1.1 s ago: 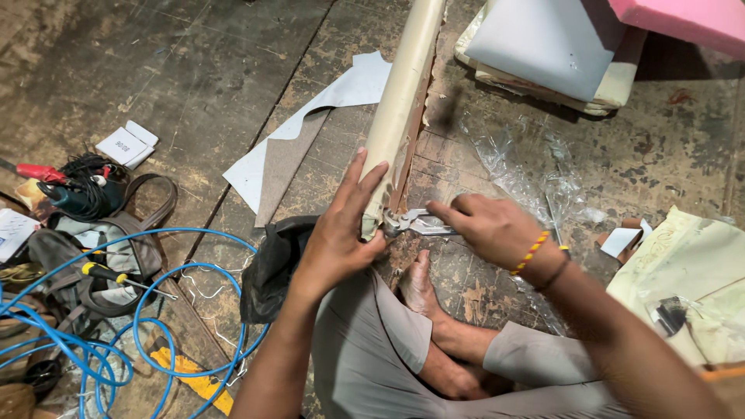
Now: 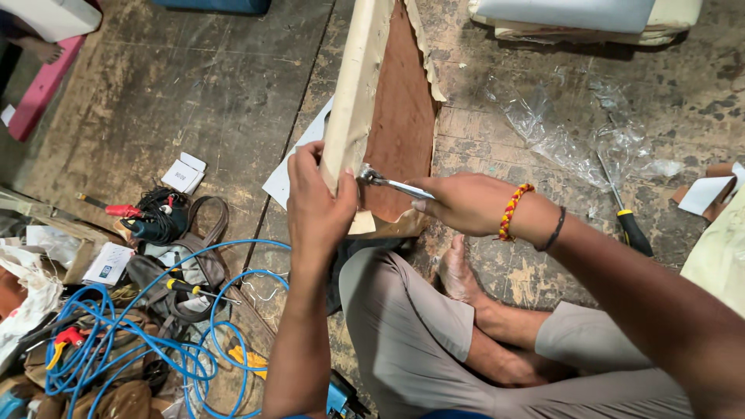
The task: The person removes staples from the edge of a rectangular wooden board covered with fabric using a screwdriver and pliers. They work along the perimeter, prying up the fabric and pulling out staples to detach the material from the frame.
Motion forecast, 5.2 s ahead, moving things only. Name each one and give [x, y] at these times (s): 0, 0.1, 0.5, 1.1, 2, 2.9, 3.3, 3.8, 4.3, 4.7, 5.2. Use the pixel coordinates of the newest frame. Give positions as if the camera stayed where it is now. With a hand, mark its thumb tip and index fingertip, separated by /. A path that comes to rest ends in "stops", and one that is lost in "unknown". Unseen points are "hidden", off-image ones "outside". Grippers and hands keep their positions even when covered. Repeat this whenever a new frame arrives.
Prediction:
wooden board with cream fabric cover: [382, 111] [386, 113] [399, 117] [431, 112] [432, 115] [435, 109] [465, 124] [456, 111] [463, 120] [457, 120] [445, 113]
metal pincer pliers: [398, 186] [398, 184] [434, 206] [442, 170] [442, 176] [452, 160] [455, 193] [451, 203] [494, 172] [482, 154] [482, 170]
left hand: [345, 170]/[320, 148] [348, 172]/[325, 146] [356, 176]/[341, 147] [389, 183]/[376, 154] [393, 181]/[377, 155] [388, 183]/[378, 153] [389, 191]/[385, 157] [366, 175]/[367, 143] [431, 134]/[416, 94] [439, 119]/[425, 91] [426, 124]/[411, 90]
right hand: [417, 208]/[415, 193] [422, 207]/[424, 197] [441, 233]/[432, 210] [472, 203]/[457, 177] [471, 208]/[466, 187] [469, 189]/[460, 163] [451, 214]/[444, 190] [448, 214]/[445, 194] [492, 183]/[485, 163] [475, 186]/[474, 161] [478, 184]/[477, 158]

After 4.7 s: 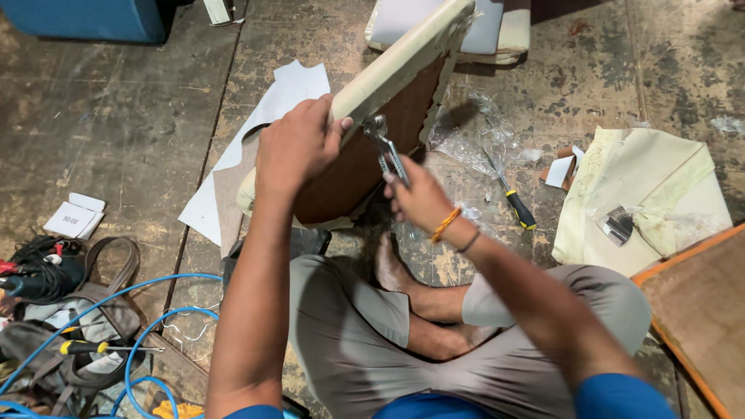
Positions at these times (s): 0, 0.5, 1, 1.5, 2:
metal pincer pliers: [389, 154] [392, 168] [383, 142] [402, 146] [396, 139]
left hand: [345, 122]/[330, 99] [335, 128]/[318, 99] [333, 137]/[322, 100] stops
right hand: [388, 181]/[384, 161] [390, 180]/[386, 159] [387, 176]/[383, 152] [402, 160]/[397, 144] [397, 166]/[393, 141]

